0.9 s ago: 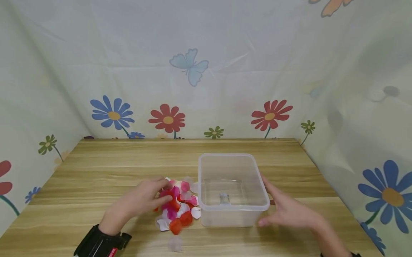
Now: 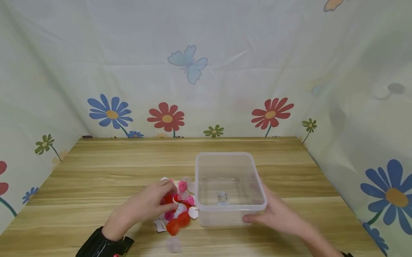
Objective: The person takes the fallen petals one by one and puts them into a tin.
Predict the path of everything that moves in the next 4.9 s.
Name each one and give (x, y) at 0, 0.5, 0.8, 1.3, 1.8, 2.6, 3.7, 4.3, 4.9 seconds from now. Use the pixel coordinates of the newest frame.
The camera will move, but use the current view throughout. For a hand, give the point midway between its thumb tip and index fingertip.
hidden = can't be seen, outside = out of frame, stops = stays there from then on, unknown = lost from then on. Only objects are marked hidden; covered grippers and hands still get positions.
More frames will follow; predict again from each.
red petal: (169, 200) (169, 200) (168, 203) (171, 203) (173, 202) (173, 196) (172, 186) (190, 177) (202, 186)
left hand: (182, 200) (179, 201) (178, 203) (179, 200) (178, 201) (176, 197) (177, 186) (194, 176) (207, 179)

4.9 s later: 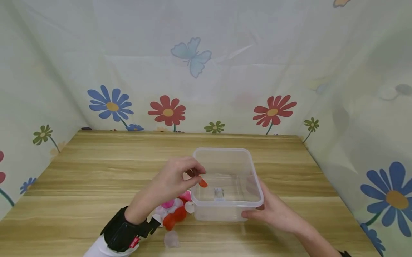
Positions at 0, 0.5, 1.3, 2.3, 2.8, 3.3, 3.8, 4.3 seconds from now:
red petal: (203, 183) (204, 212) stops
pink and cream petal: hidden hidden hidden (163, 176) (165, 172) (171, 168) (188, 166) (197, 168)
left hand: (207, 176) (200, 168) (177, 171) (175, 177) (175, 171) (182, 162) (195, 159) (204, 163)

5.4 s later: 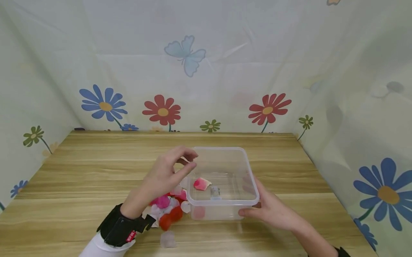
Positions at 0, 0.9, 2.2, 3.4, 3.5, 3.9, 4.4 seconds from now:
pink petal: (173, 179) (173, 179) (172, 178) (176, 168) (177, 166) (187, 167) (197, 173)
left hand: (201, 161) (178, 170) (176, 176) (183, 165) (184, 164) (192, 164) (201, 171)

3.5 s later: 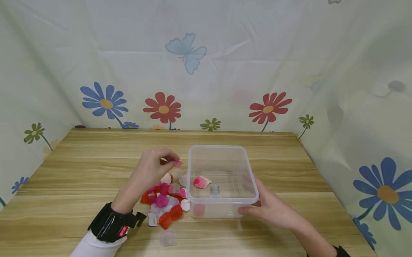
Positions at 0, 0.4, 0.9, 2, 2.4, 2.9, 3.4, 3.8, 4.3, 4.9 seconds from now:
pink petal: (178, 164) (187, 165) (197, 171) (224, 188) stops
left hand: (184, 162) (192, 162) (202, 169) (193, 164) (182, 174) (174, 189) (172, 195) (170, 196) (172, 194) (172, 191)

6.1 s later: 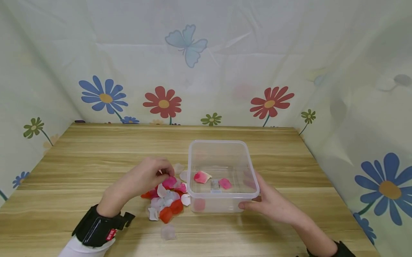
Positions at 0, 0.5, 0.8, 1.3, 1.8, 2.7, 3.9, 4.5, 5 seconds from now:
magenta petal: (169, 182) (178, 164) (188, 163) (200, 171) (212, 200) stops
left hand: (177, 177) (182, 161) (191, 160) (203, 167) (205, 169) (186, 161) (170, 188) (170, 186) (171, 179)

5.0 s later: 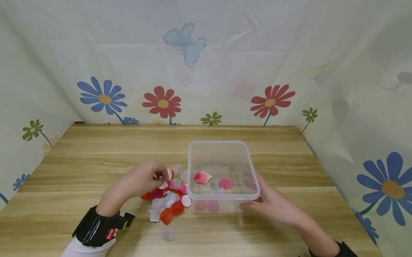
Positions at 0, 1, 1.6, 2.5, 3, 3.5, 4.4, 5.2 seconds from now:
white petal: (164, 185) (194, 163) (203, 173) (200, 185) stops
left hand: (171, 180) (199, 162) (209, 170) (209, 165) (187, 161) (175, 171) (169, 187) (170, 184)

